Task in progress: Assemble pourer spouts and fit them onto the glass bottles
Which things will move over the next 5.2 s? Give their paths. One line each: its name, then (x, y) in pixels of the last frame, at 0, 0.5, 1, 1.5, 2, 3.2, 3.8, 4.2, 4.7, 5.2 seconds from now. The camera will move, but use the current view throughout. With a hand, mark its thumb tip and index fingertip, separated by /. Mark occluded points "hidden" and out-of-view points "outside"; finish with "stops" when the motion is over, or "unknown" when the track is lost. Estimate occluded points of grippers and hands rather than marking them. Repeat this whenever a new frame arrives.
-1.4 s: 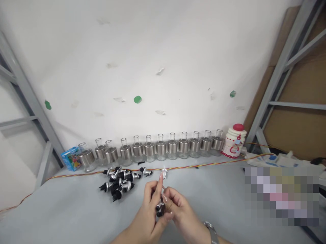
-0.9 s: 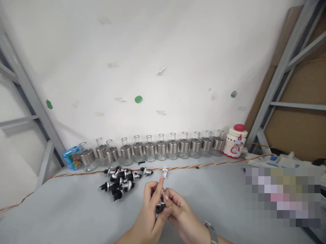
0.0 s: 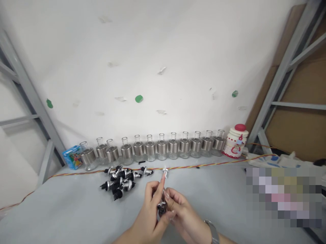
black and silver pourer spout: (162, 207) (160, 210) (159, 215) (160, 208) (161, 211) (162, 215) (162, 212) (161, 211) (162, 209) (163, 208)
left hand: (169, 210)/(164, 177) (168, 213)/(165, 180) (168, 221)/(167, 187) (169, 209)/(169, 182) (171, 215)/(169, 182) (170, 214)/(161, 178) (169, 212)/(164, 180) (166, 210)/(163, 181) (169, 209)/(166, 181) (166, 211)/(165, 182)
right hand: (168, 193)/(169, 203) (167, 195)/(168, 206) (165, 201)/(162, 208) (166, 196)/(168, 208) (165, 194)/(167, 206) (165, 198)/(170, 208) (166, 196)/(170, 206) (167, 194)/(169, 206) (167, 194)/(169, 206) (168, 193)/(167, 203)

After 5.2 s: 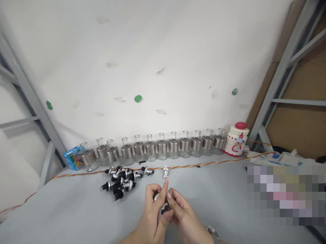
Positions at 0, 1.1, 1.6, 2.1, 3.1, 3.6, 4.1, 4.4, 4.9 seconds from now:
black and silver pourer spout: (164, 207) (162, 201) (160, 201) (158, 199) (149, 189) (141, 181) stops
black plastic spout lever: (143, 162) (143, 162) (143, 162) (143, 162) (143, 162) (143, 162) (146, 160) (148, 159) (177, 173)
left hand: (167, 211)/(165, 182) (160, 182)/(169, 189) (158, 182)/(161, 195) (157, 181)/(161, 193) (153, 184)/(151, 168) (135, 179)/(133, 168) (145, 179)/(145, 170) (141, 180)/(142, 169) (140, 174)/(136, 164)
right hand: (168, 193)/(168, 202) (166, 188)/(164, 196) (165, 192)/(162, 199) (163, 189)/(164, 199) (167, 180)/(170, 194) (151, 174)/(142, 170) (142, 166)/(141, 162) (151, 160)/(150, 158) (181, 173)/(176, 171)

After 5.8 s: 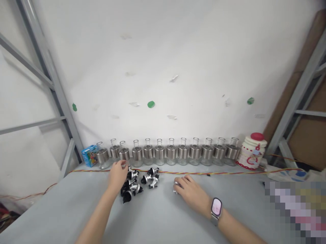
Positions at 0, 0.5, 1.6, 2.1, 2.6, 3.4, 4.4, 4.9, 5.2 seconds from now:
silver metal spout top: (176, 187) (179, 181) (191, 169) (191, 169) (191, 169) (197, 167) (197, 167) (196, 167) (188, 169)
black rubber spout stopper: hidden hidden hidden hidden hidden hidden hidden (127, 166) (148, 166)
left hand: (127, 164)/(127, 162) (132, 168)/(125, 167) (129, 163)/(130, 165) (135, 183)/(131, 179) (134, 172)/(130, 173) (128, 166)/(126, 169) (122, 189)/(125, 182) (131, 163)/(128, 164) (148, 163)/(149, 163)
right hand: (180, 189)/(176, 190) (180, 183)/(178, 182) (190, 166)/(193, 167) (190, 167)/(192, 168) (190, 167)/(192, 168) (196, 164)/(195, 164) (197, 164)/(196, 165) (194, 164)/(192, 165) (189, 167)/(188, 166)

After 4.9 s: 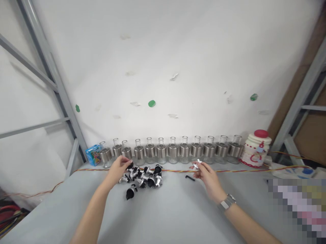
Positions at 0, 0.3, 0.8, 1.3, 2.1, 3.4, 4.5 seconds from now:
silver metal spout top: (197, 165) (189, 167) (175, 185) (175, 184) (171, 191) (172, 189) (175, 199)
black rubber spout stopper: (129, 165) (149, 164) (168, 184) (168, 180) (169, 184) (167, 189) (171, 199)
left hand: (133, 162)/(130, 163) (150, 162)/(151, 161) (169, 179)/(168, 181) (172, 185)/(170, 177) (170, 190)/(172, 182) (166, 180)/(166, 193) (169, 192)/(171, 201)
right hand: (196, 162)/(194, 163) (190, 165)/(190, 164) (181, 186)/(179, 185) (182, 191)/(178, 189) (174, 200)/(172, 201) (178, 194)/(173, 190) (175, 188)/(180, 207)

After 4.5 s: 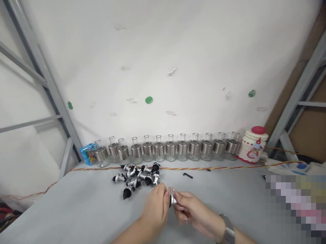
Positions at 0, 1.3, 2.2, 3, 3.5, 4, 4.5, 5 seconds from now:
silver metal spout top: (173, 198) (173, 196) (172, 199) (168, 186) (168, 186) (171, 190) (172, 191) (159, 192)
black rubber spout stopper: (169, 199) (169, 195) (169, 200) (163, 187) (162, 188) (167, 197) (168, 199) hidden
tiny dark spout part: (208, 170) (208, 170) (208, 170) (208, 169) (207, 169) (178, 183) hidden hidden
left hand: (167, 191)/(169, 200) (166, 186)/(169, 196) (169, 189)/(170, 201) (173, 187)/(170, 184) (172, 182)/(172, 190) (167, 179)/(174, 192) (169, 181)/(175, 192) (164, 177)/(161, 191)
right hand: (173, 187)/(179, 207) (174, 184)/(176, 207) (172, 188)/(180, 207) (203, 168)/(204, 170) (206, 168)/(207, 170) (178, 179)/(180, 184) (176, 183)/(180, 183) (188, 177)/(192, 173)

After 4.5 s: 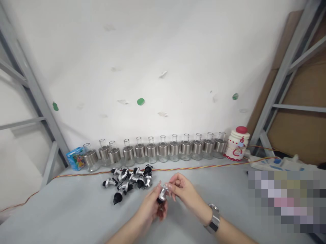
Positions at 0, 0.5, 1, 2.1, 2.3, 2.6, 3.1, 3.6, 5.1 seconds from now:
silver metal spout top: (164, 192) (151, 194) (150, 196) (152, 199) (151, 200) (155, 199) (156, 199) (155, 188) (167, 196)
black plastic spout lever: (180, 175) (180, 175) (180, 171) (171, 177) (172, 177) (169, 183) (167, 190) (164, 191) (167, 195)
black rubber spout stopper: (160, 200) hidden hidden hidden hidden hidden hidden (153, 186) hidden
left hand: (161, 182)/(167, 193) (156, 178)/(153, 192) (154, 181)/(152, 193) (158, 180)/(155, 195) (157, 183)/(151, 196) (161, 182)/(158, 196) (162, 184)/(162, 197) (164, 184)/(158, 192) (169, 199)/(170, 203)
right hand: (167, 183)/(172, 183) (179, 177)/(183, 173) (179, 172)/(177, 172) (175, 174)/(171, 175) (174, 175)/(173, 177) (172, 183)/(167, 177) (170, 193)/(162, 180) (167, 188)/(168, 193) (171, 189)/(174, 196)

